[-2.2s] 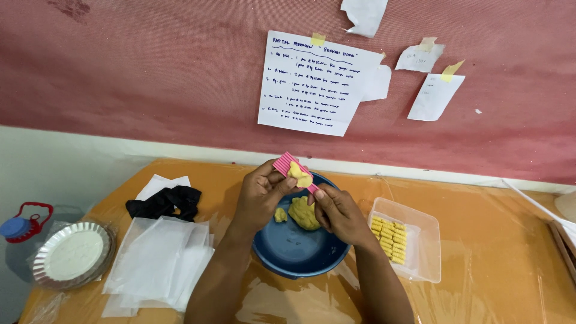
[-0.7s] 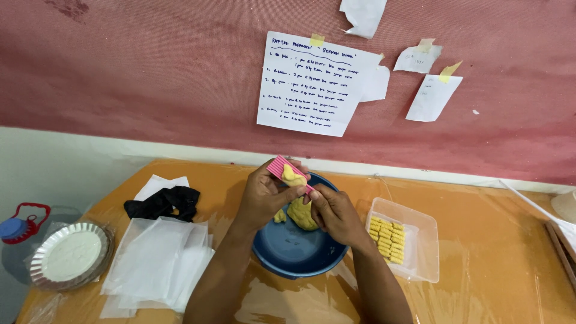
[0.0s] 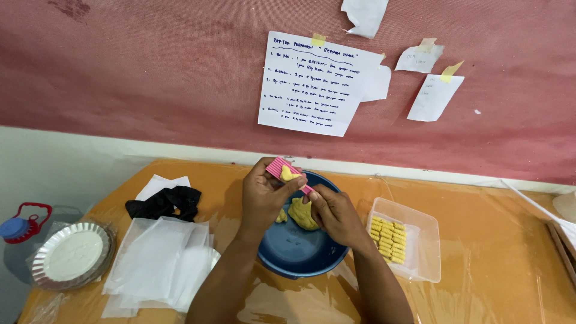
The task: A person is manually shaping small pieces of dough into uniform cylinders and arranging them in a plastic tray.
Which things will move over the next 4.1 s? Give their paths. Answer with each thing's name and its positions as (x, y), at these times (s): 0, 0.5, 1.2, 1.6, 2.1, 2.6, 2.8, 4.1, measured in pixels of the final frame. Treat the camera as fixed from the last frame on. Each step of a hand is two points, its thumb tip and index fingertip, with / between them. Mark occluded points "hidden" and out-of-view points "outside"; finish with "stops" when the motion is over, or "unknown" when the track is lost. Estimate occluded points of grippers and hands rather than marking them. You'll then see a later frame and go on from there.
pink ridged plastic paddle: (287, 174) (285, 176) (289, 172) (288, 175) (290, 174) (291, 175) (291, 177) (294, 191)
small yellow dough piece: (290, 175) (289, 178) (293, 176) (290, 177) (292, 175) (292, 176) (291, 179) (298, 189)
left hand: (305, 181)/(291, 165) (300, 175)/(286, 174) (302, 177)/(289, 161) (298, 173)/(285, 169) (298, 170)/(289, 167) (295, 172)/(285, 165) (290, 171)/(281, 168) (294, 190)/(297, 188)
right hand: (315, 191)/(305, 206) (314, 190)/(302, 204) (319, 190)/(308, 207) (317, 189)/(306, 204) (318, 191)/(307, 206) (321, 189)/(309, 205) (321, 188)/(310, 203) (320, 193)/(323, 184)

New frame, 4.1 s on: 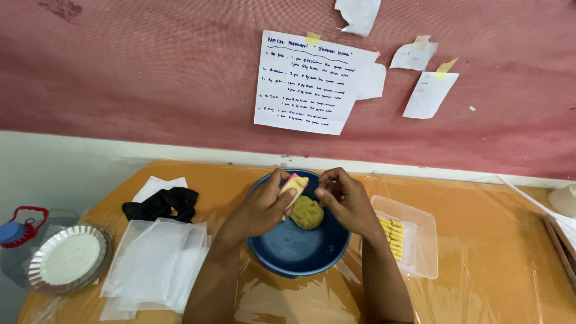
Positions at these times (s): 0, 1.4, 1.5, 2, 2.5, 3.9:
pink ridged plastic paddle: (292, 189) (316, 187) (316, 188) (316, 186) (319, 187) (323, 186)
small yellow dough piece: (295, 187) (320, 187) (320, 187) (321, 186) (324, 187) (327, 186)
left hand: (292, 188)/(294, 186) (292, 193)/(303, 204) (293, 191)/(303, 202) (292, 189)/(303, 201) (294, 191)/(304, 202) (296, 195)/(310, 198)
right hand: (318, 191)/(320, 182) (325, 193)/(315, 194) (326, 191)/(315, 196) (328, 190)/(321, 212) (323, 197)/(310, 200) (331, 193)/(319, 190)

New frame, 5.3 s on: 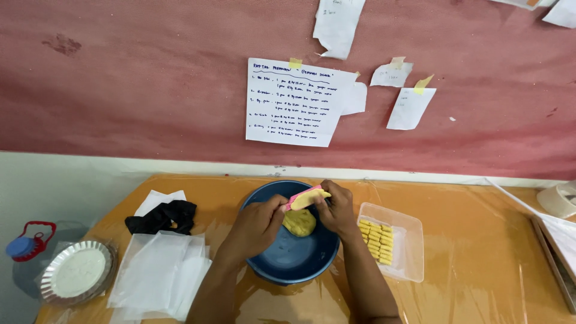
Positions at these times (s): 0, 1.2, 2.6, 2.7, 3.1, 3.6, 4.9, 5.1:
pink ridged plastic paddle: (303, 196) (298, 204) (307, 195) (311, 198) (323, 206) (318, 204) stops
small yellow dough piece: (308, 199) (303, 206) (311, 194) (315, 196) (328, 205) (323, 203) stops
left hand: (283, 204)/(289, 211) (281, 207)/(282, 218) (289, 210)/(294, 213) (291, 209)/(298, 215) (303, 215)/(310, 220) (298, 216)/(304, 218) (292, 213)/(297, 208) (291, 213)/(295, 206)
right hand: (316, 194)/(317, 196) (322, 195)/(318, 210) (318, 201)/(311, 195) (324, 196)/(315, 202) (325, 198)/(312, 213) (315, 200)/(310, 214) (306, 203)/(309, 222) (307, 204)/(305, 219)

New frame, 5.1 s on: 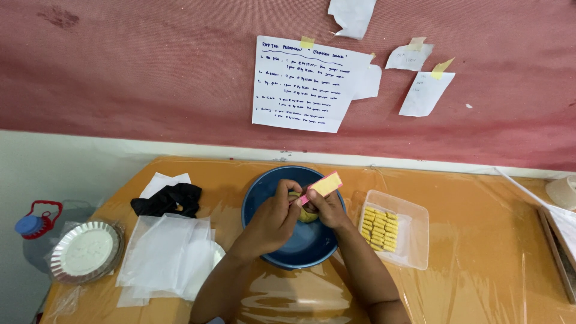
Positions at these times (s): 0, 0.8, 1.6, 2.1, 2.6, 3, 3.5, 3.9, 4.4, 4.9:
pink ridged plastic paddle: (321, 188) (316, 185) (313, 189) stops
small yellow dough piece: (327, 185) (320, 182) (318, 190) (320, 188) (320, 189) (320, 186) (319, 188) (321, 182) (329, 184) (370, 180)
left hand: (296, 199)/(300, 192) (292, 201)/(299, 194) (290, 205)/(298, 201) (289, 205)/(297, 198) (290, 205)/(297, 198) (287, 205)/(294, 201) (284, 207)/(293, 201) (281, 207)/(290, 201) (280, 208)/(289, 204) (281, 209)/(289, 197)
right hand: (311, 190)/(309, 204) (299, 199)/(341, 153) (294, 203)/(331, 147) (307, 198)/(337, 144) (299, 199)/(331, 145) (308, 193)/(338, 142) (307, 203)/(330, 145) (316, 190)/(337, 144) (329, 187)/(336, 167) (373, 181)/(377, 166)

